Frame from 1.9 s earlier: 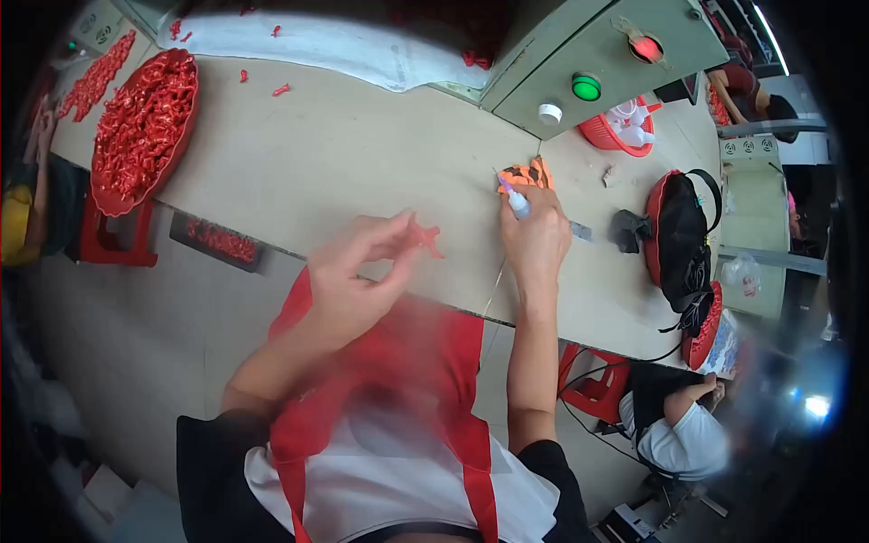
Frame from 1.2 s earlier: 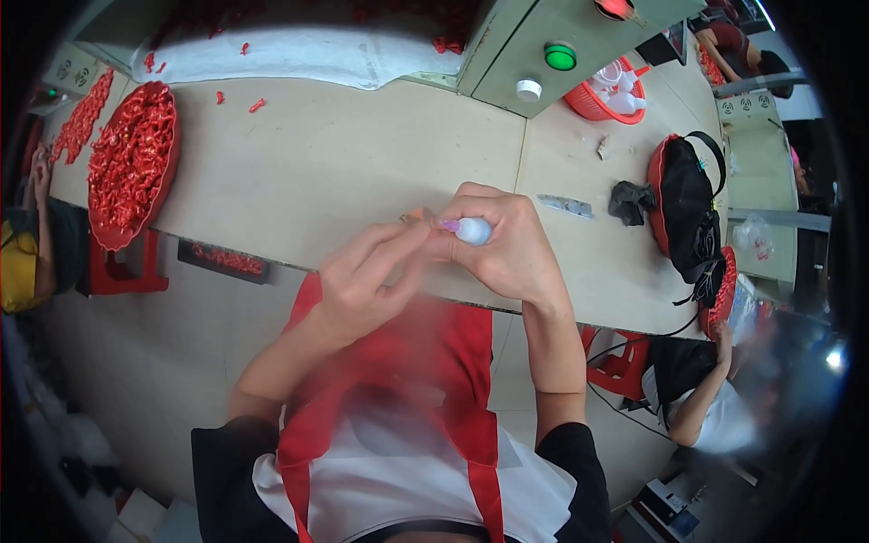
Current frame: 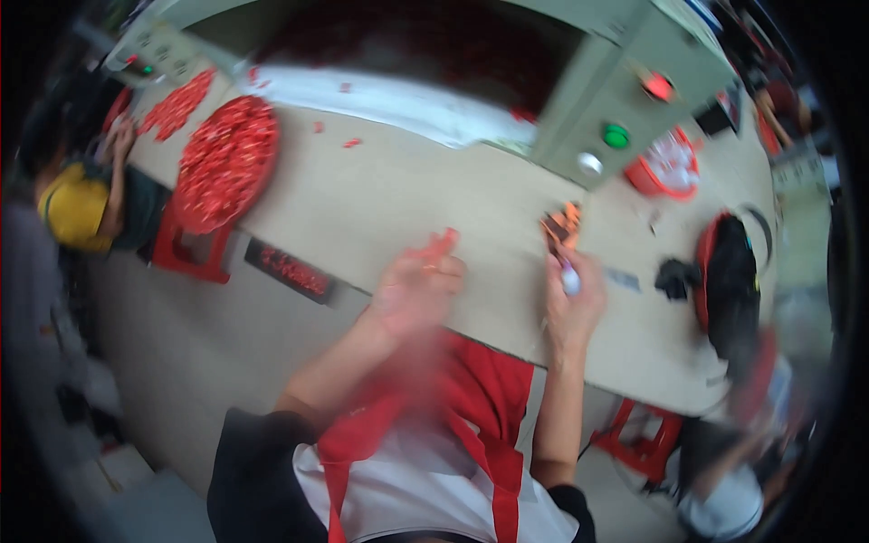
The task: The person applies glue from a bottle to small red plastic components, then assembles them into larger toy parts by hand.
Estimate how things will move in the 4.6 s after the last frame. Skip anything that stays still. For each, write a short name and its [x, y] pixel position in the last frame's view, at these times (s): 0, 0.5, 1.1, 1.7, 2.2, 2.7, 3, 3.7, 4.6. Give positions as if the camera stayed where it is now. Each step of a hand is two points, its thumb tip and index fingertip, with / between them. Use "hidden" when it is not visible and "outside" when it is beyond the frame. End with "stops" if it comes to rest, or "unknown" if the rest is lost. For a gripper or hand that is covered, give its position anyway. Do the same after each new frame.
glue bottle with purple nozzle: [570, 280] [576, 281] [575, 284] [570, 287] [563, 315] [531, 239] [586, 290] [510, 272] [525, 385]
assembled red toy figure: [439, 247] [379, 226] [359, 201] [395, 144] [422, 106] [434, 190] [399, 166] hidden hidden
red plastic toy body: hidden hidden hidden hidden [468, 154] [512, 250] [533, 303] [439, 259] [471, 288]
left hand: [409, 258]/[450, 231] [371, 241]/[360, 199] [353, 215]/[344, 183] [355, 65]/[345, 52] [429, 107]/[430, 97] [433, 195]/[430, 187] [403, 165]/[408, 154] [421, 263]/[436, 228] [462, 292]/[480, 263]
right hand: [556, 262]/[565, 252] [560, 261]/[567, 254] [559, 265]/[565, 258] [554, 269]/[564, 261] [543, 297]/[558, 278] [512, 230]/[529, 217] [560, 278]/[572, 267] [498, 282]/[512, 244] [515, 370]/[531, 346]

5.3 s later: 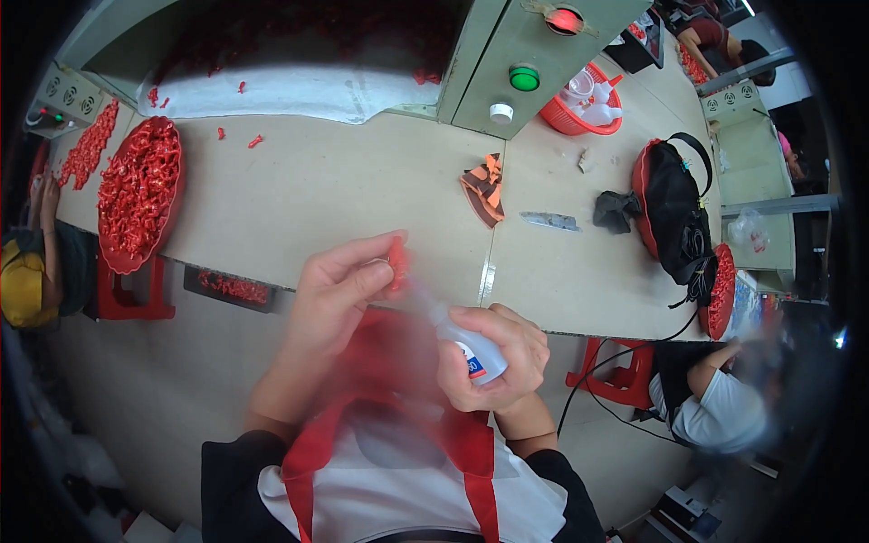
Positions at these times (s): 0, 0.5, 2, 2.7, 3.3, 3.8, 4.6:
glue bottle with purple nozzle: [472, 352] [470, 339] [394, 59] [401, 54] [407, 154] [463, 260] [420, 329]
red plastic toy body: [396, 265] [392, 262] [327, 231] [329, 231] [332, 233] [389, 255] [388, 251]
small red plastic toy limb: hidden hidden hidden hidden [352, 177] [392, 260] [395, 261]
left hand: [382, 266]/[395, 233] [378, 265]/[390, 230] [300, 233]/[308, 205] [301, 231]/[310, 205] [296, 233]/[306, 206] [361, 258]/[371, 230] [374, 267]/[379, 238]
right hand: [458, 338]/[464, 312] [454, 328]/[457, 300] [393, 72]/[403, 70] [393, 72]/[403, 61] [361, 171]/[363, 168] [407, 270]/[407, 250] [420, 288]/[411, 268]

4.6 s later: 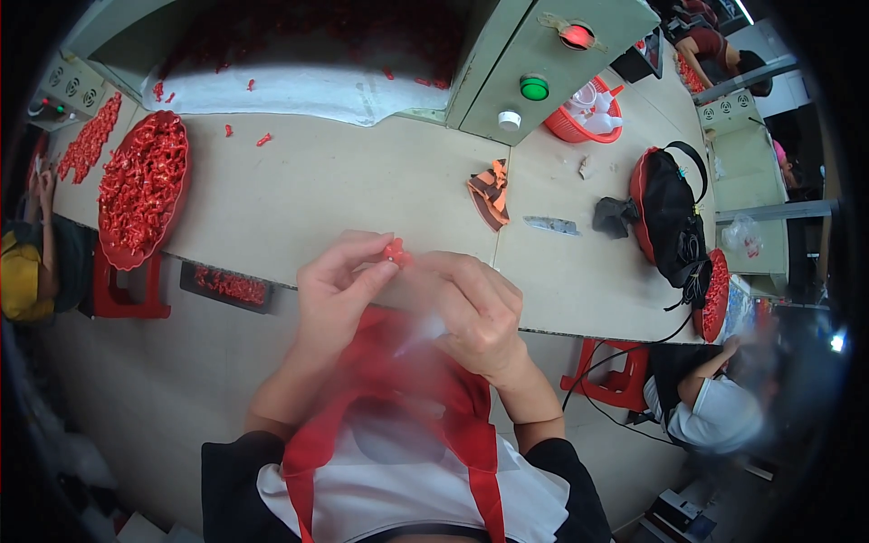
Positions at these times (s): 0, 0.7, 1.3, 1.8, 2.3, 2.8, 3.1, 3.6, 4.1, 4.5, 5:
glue bottle with purple nozzle: [432, 329] [443, 340] [466, 327] [490, 279] [485, 279] [490, 321] [472, 347] [470, 343] [474, 342] [469, 310] [280, 129]
red plastic toy body: [395, 252] [394, 263] [394, 300] [403, 284] [397, 292] [386, 254] [383, 257] [383, 257] [386, 259] [364, 249] [260, 262]
small red plastic toy limb: [407, 262] hidden hidden [422, 281] hidden hidden hidden hidden hidden hidden hidden
left hand: [385, 267]/[391, 239] [385, 280]/[391, 257] [385, 310]/[378, 281] [385, 294]/[409, 267] [378, 305]/[405, 282] [395, 275]/[389, 247] [393, 275]/[387, 248] [393, 277]/[387, 249] [396, 278]/[388, 254] [371, 269]/[359, 242] [275, 276]/[259, 256]
right hand: [431, 289]/[424, 269] [426, 297]/[422, 287] [432, 307]/[426, 306] [437, 290]/[437, 280] [437, 291]/[436, 274] [473, 318]/[497, 284] [454, 336]/[468, 306] [448, 331]/[456, 305] [450, 329]/[459, 305] [444, 309]/[456, 275] [283, 137]/[284, 127]

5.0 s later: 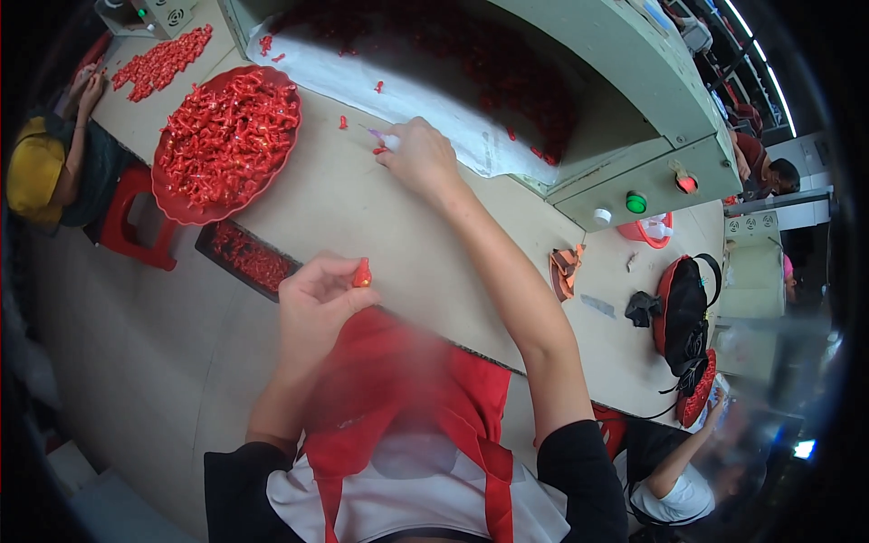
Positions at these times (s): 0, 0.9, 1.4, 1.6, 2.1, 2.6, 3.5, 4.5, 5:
glue bottle with purple nozzle: [390, 141] [540, 345] [535, 358] [544, 351] [541, 329] [525, 320] [441, 241] [531, 337] [531, 348]
red plastic toy body: [361, 274] [480, 319] [490, 328] [489, 327] [479, 325] [464, 316] [435, 298] [472, 303] [477, 303]
small red plastic toy limb: [379, 149] [511, 334] [524, 342] [522, 338] hidden hidden hidden [509, 309] [506, 315]
left hand: [374, 293]/[363, 268] [484, 329]/[488, 306] [486, 334]/[499, 316] [486, 336]/[498, 315] [479, 343]/[485, 315] [483, 358]/[490, 334] [434, 316]/[438, 284] [469, 316]/[480, 284] [470, 315]/[485, 286]
right hand: [391, 151]/[393, 141] [502, 342]/[504, 332] [510, 351]/[517, 341] [508, 345]/[520, 339] [496, 343]/[521, 323] [484, 357]/[503, 309] [445, 245]/[436, 233] [498, 314]/[512, 302] [493, 326]/[509, 316]

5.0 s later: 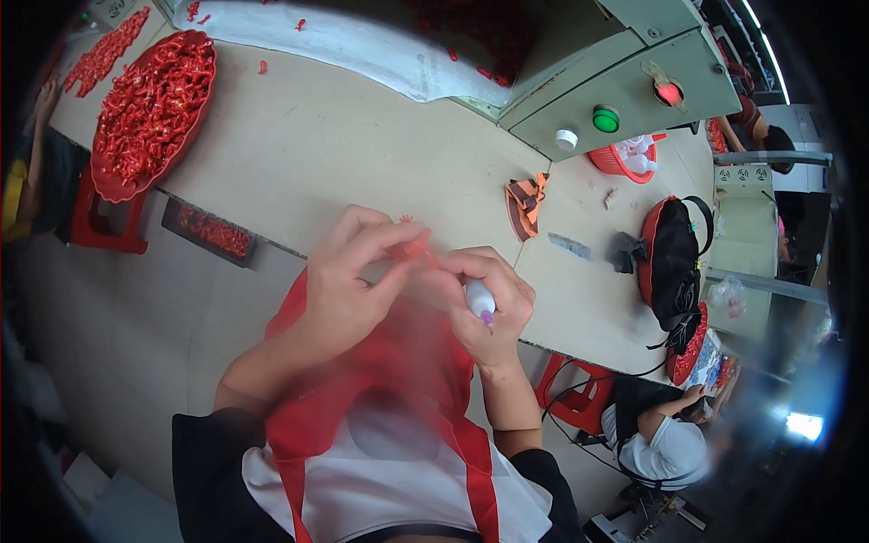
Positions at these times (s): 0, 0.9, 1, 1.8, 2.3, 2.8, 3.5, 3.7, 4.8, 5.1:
glue bottle with purple nozzle: [479, 299] [496, 272] [495, 272] [473, 278] [480, 284] [541, 217] [452, 285] [461, 280] [540, 215] [539, 213]
orange and brown striped cloth: [525, 204] [525, 204] [525, 204] [525, 204] [525, 204] [525, 190] [416, 270] [419, 275] [524, 179] [525, 177]
red plastic toy body: [411, 246] [432, 257] [432, 258] [421, 285] [419, 281] [413, 258] [417, 321] [424, 325] [407, 255] [407, 256]
left hand: [406, 260]/[418, 224] [426, 272]/[434, 241] [423, 271]/[435, 242] [415, 300]/[436, 267] [401, 278]/[431, 266] [380, 246]/[419, 240] [403, 278]/[436, 272] [407, 293]/[438, 286] [374, 248]/[411, 235] [366, 246]/[409, 242]
right hand: [431, 273]/[449, 259] [445, 271]/[463, 265] [445, 276]/[464, 267] [415, 315]/[448, 231] [416, 302]/[459, 234] [529, 208]/[537, 203] [443, 298]/[445, 273] [459, 302]/[447, 283] [526, 194]/[532, 190] [525, 196]/[531, 191]

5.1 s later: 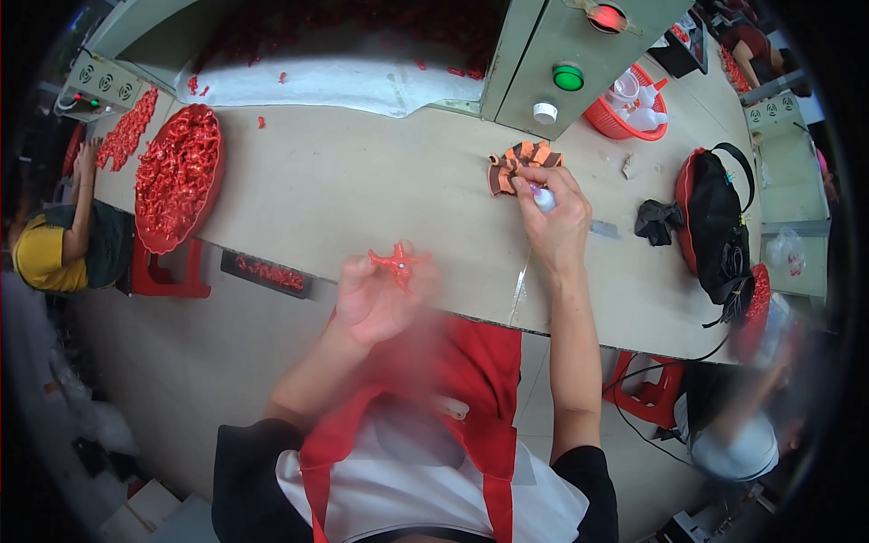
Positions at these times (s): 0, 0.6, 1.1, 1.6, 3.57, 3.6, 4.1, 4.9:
glue bottle with purple nozzle: [543, 198] [542, 199] [542, 199] [489, 271] [510, 251] [512, 251] [537, 286] [507, 375]
red plastic toy body: [401, 263] [413, 249] [414, 251] [409, 251] hidden hidden hidden hidden
red plastic toy body: hidden hidden hidden hidden hidden hidden [424, 217] [435, 274]
left hand: [361, 260]/[399, 250] [416, 280]/[424, 252] [415, 273]/[418, 249] [417, 270]/[414, 239] [287, 32]/[279, 20] [286, 33]/[278, 22] [392, 204]/[422, 176] [417, 273]/[437, 244]
right hand: [523, 183]/[529, 177] [522, 183]/[528, 179] [519, 187]/[527, 182] [449, 274]/[447, 262] [486, 262]/[495, 241] [488, 262]/[497, 240] [523, 293]/[543, 262] [487, 362]/[504, 335]

